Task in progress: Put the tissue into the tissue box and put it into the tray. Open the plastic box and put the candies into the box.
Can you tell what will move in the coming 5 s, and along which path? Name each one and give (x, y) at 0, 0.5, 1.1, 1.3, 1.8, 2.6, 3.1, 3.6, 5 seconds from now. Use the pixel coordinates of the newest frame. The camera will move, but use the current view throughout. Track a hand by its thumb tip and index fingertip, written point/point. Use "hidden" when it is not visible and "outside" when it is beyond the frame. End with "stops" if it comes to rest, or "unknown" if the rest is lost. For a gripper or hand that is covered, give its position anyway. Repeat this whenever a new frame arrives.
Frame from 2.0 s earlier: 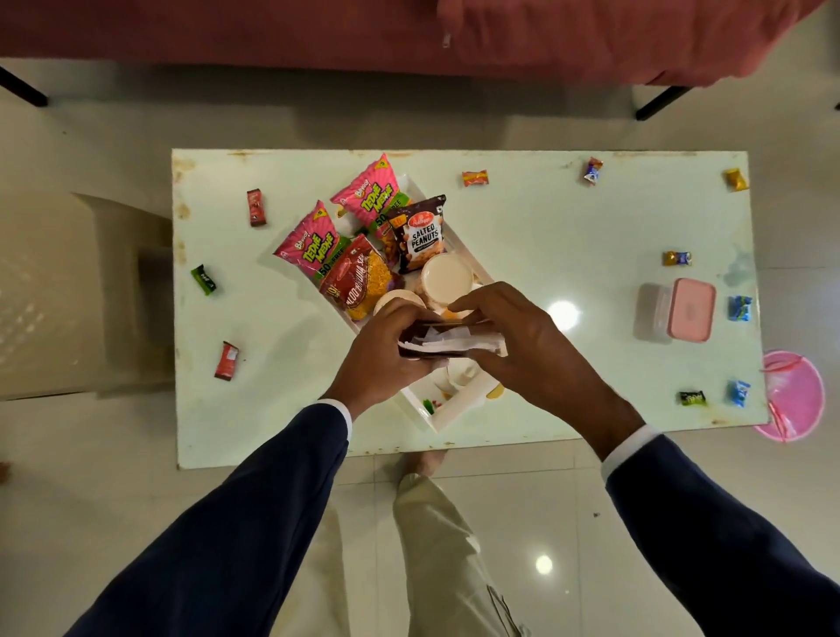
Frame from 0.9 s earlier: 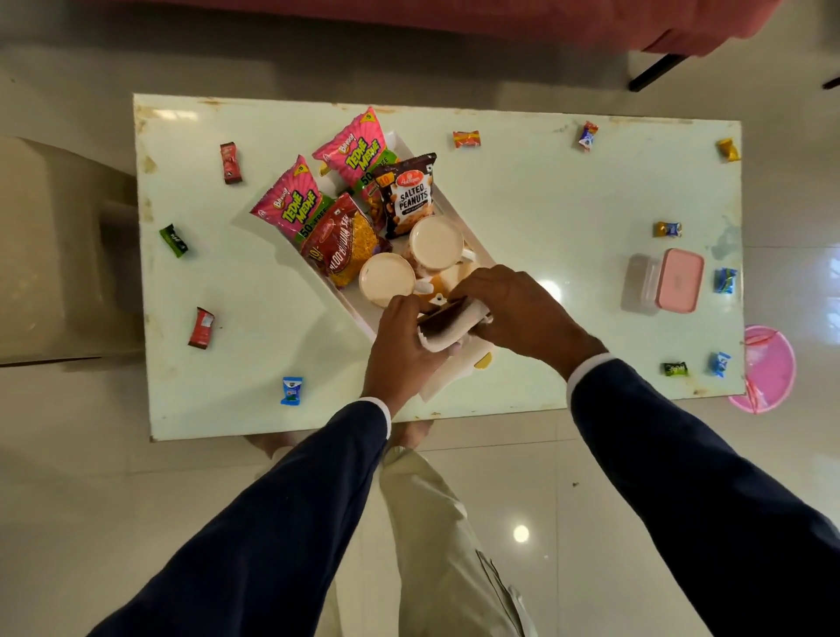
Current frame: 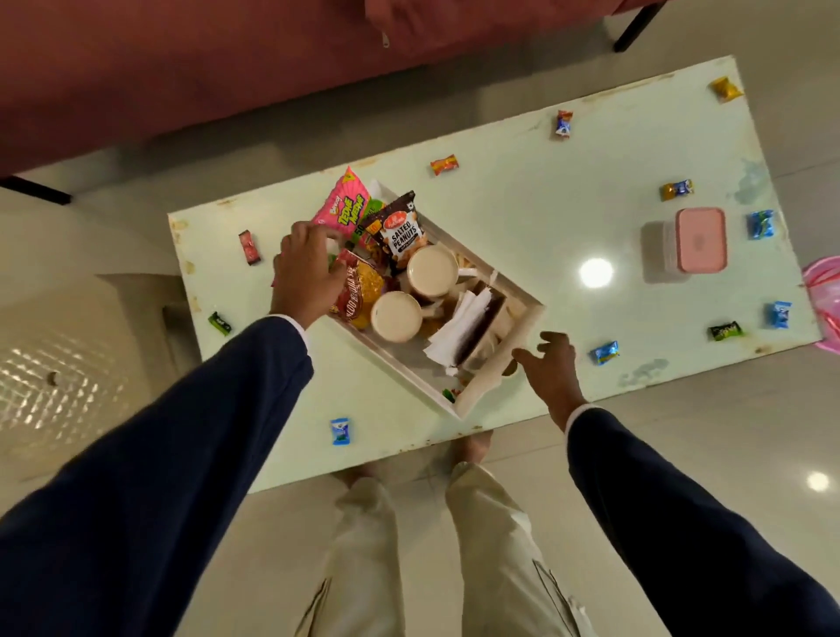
white tissues: (458, 327) (458, 329) (461, 318) (474, 312) (488, 282) (489, 273) stops
brown wooden tissue holder: (486, 330) (483, 332) (486, 318) (498, 307) (506, 272) (506, 262) stops
clear plastic box: (671, 247) (671, 247) (671, 247) (671, 247) (671, 247) (671, 247) (671, 247) (671, 247) (626, 274)
left hand: (341, 265)/(336, 241) (330, 234)/(327, 231) (338, 240)/(325, 232) (318, 258)/(307, 259) (323, 307)/(312, 311) (333, 329)/(323, 322) (363, 349)/(370, 319) (572, 311)/(611, 288) (636, 240)/(643, 244)
right hand: (514, 353)/(540, 339) (510, 351)/(517, 348) (520, 339)/(521, 333) (539, 317)/(537, 312) (545, 265)/(540, 259) (539, 268)/(544, 243) (549, 341)/(538, 319) (675, 272)/(706, 246) (732, 264)/(716, 265)

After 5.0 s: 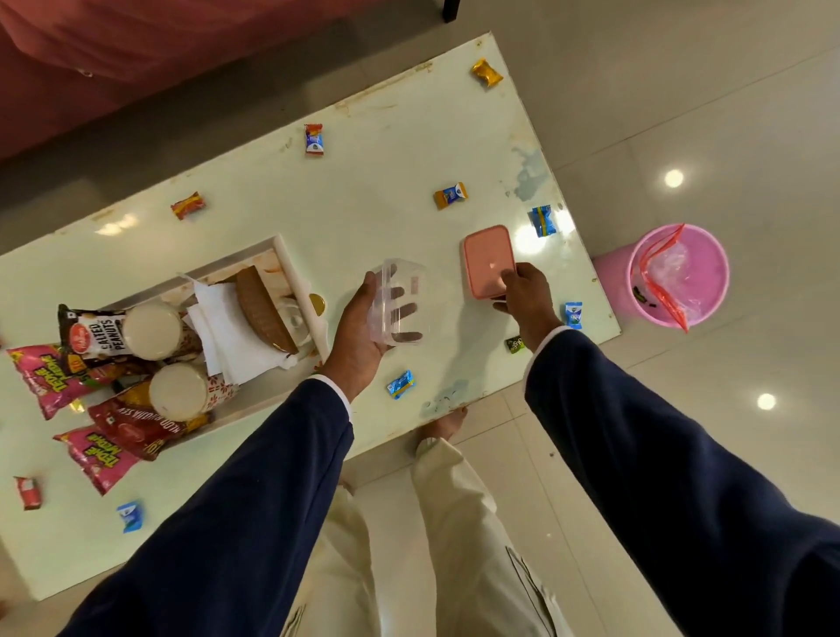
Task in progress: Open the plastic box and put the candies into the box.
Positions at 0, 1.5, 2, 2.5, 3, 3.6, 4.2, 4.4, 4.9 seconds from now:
clear plastic box: (398, 302) (426, 283) stops
red wrapped candy: (28, 493) (28, 493) (28, 493) (28, 484) (63, 424) (385, 292) (414, 284) stops
blue wrapped candy: (130, 516) (130, 516) (130, 516) (77, 522) (119, 431) (465, 289) (435, 270) (426, 264) (426, 264)
left hand: (370, 276)/(396, 272) (87, 534)/(91, 506) (41, 534)/(13, 519) (19, 495)/(8, 500) (61, 442)/(45, 443) (384, 302)/(381, 302) (347, 307)/(361, 296) (240, 318)/(251, 301) outside
right hand: (505, 275)/(499, 274) (131, 492)/(118, 488) (124, 525)/(100, 517) (50, 542)/(33, 537) (85, 462)/(102, 446) (465, 303)/(457, 288) (424, 281)/(413, 280) (300, 288)/(287, 291) outside

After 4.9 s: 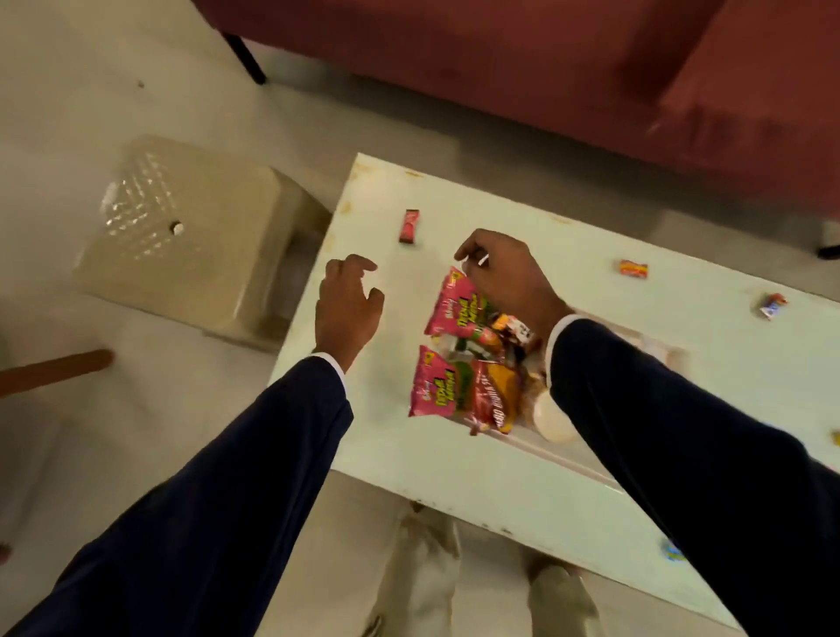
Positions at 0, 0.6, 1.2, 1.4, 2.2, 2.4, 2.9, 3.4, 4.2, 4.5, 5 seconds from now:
red wrapped candy: (409, 226) (403, 246) (611, 348) (740, 443) (786, 514) (786, 514) (786, 514) (786, 514) hidden hidden hidden
green and black candy: (340, 279) (340, 285) (538, 327) (708, 414) (770, 506) stops
orange wrapped candy: (633, 269) (633, 269) (633, 269) (633, 269) (633, 269) (633, 269) (639, 282) (692, 357) (794, 501) (808, 523) (808, 523)
blue, white and orange candy: (772, 306) (772, 306) (772, 306) (772, 306) (772, 306) (772, 306) (769, 305) (755, 319) (806, 518) (785, 484) (785, 484)
blue wrapped candy: (672, 550) (672, 550) (672, 550) (672, 550) (672, 550) (672, 550) (672, 550) (672, 550) (672, 550) (672, 550) (686, 560)
left hand: (371, 295)/(374, 271) (341, 291)/(344, 278) (547, 333)/(545, 326) (718, 434)/(729, 428) (789, 435)/(807, 436) (747, 345)/(762, 336) (634, 300)/(647, 274) (644, 295)/(650, 289) (801, 506)/(822, 489) (745, 508)/(764, 506) (701, 571)/(695, 552)
right hand: (472, 265)/(460, 261) (414, 243)/(407, 237) (618, 358)/(629, 339) (764, 457)/(769, 440) outside outside (764, 342)/(763, 317) (776, 324)/(783, 314) outside outside outside

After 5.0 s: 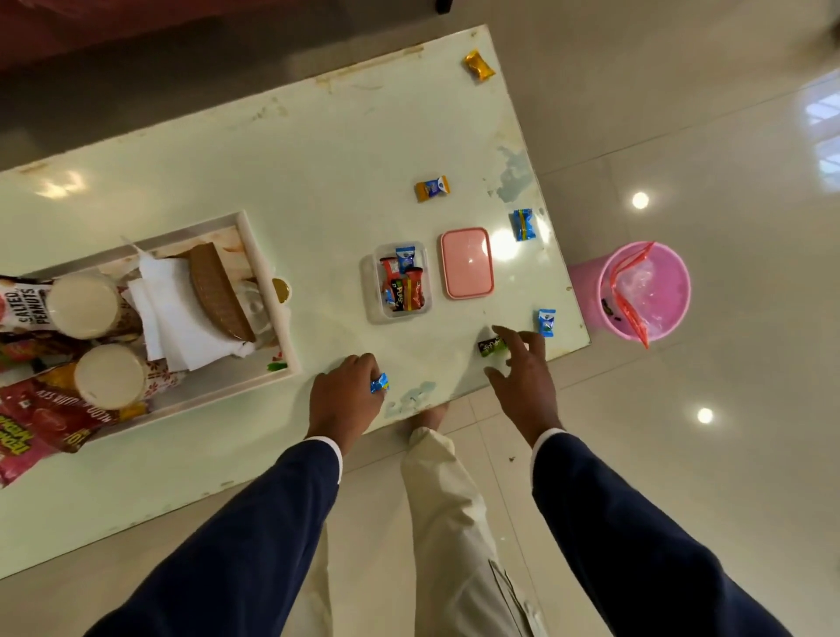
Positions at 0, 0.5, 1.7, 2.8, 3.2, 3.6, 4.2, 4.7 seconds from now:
blue wrapped candy: (378, 384) (391, 292) hidden (394, 289) (394, 289) hidden hidden hidden
green and black candy: (491, 345) (472, 350) (413, 268) stops
blue wrapped candy: (545, 322) (545, 322) (554, 297) (408, 264) hidden hidden hidden hidden
blue wrapped candy: (522, 225) (522, 225) (525, 229) (387, 268) stops
gold and blue candy: (432, 188) (432, 188) (432, 188) (432, 188) (432, 188) (509, 146) (501, 161) (419, 254)
gold wrapped candy: (478, 66) (478, 66) (478, 66) (478, 66) (478, 66) (478, 66) (439, 133) (422, 201)
left hand: (385, 385)/(372, 374) (402, 300)/(382, 294) (508, 241)/(535, 214) (376, 248)/(370, 251) (372, 206)/(384, 209) (457, 115)/(465, 79) (439, 142)/(428, 138) (401, 276)/(382, 277)
right hand: (489, 372)/(495, 333) (463, 351)/(470, 349) (534, 306)/(542, 303) (411, 259)/(417, 254) (436, 197)/(427, 167) (510, 151)/(511, 147) (501, 162)/(501, 163) (412, 263)/(428, 255)

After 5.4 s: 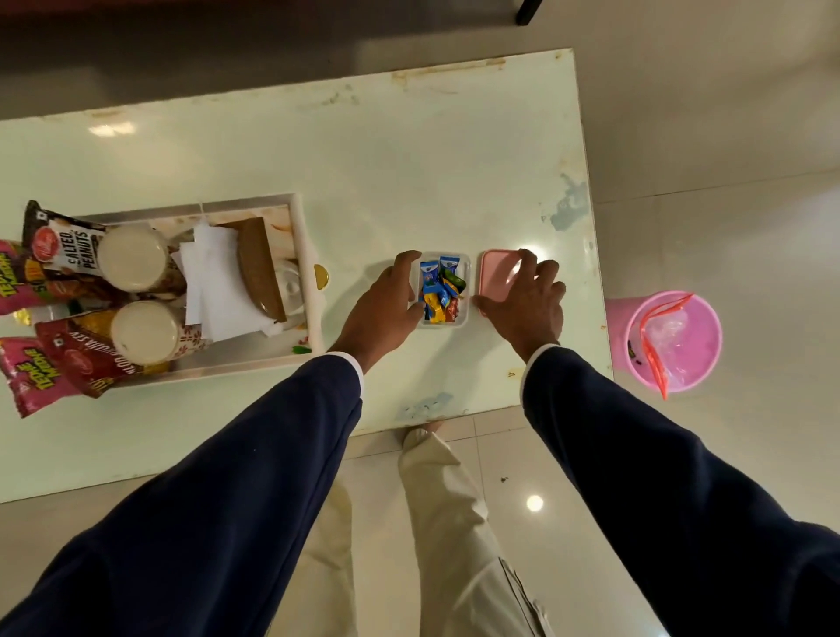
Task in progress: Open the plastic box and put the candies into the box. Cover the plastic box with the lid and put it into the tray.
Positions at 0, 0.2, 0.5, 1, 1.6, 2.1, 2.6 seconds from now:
pink plastic lid: (500, 274) (512, 263) (490, 260) (449, 293) (442, 287) stops
left hand: (418, 302)/(416, 254) (419, 298)/(410, 253) (461, 263)/(455, 223) (428, 300)/(425, 254) (420, 298)/(418, 254) (420, 294)/(418, 247) (417, 295)/(416, 271)
right hand: (474, 303)/(522, 262) (488, 278)/(525, 258) (512, 275)/(483, 256) (473, 301)/(484, 278) (477, 286)/(479, 258) (471, 293)/(470, 259) (471, 288)/(469, 234)

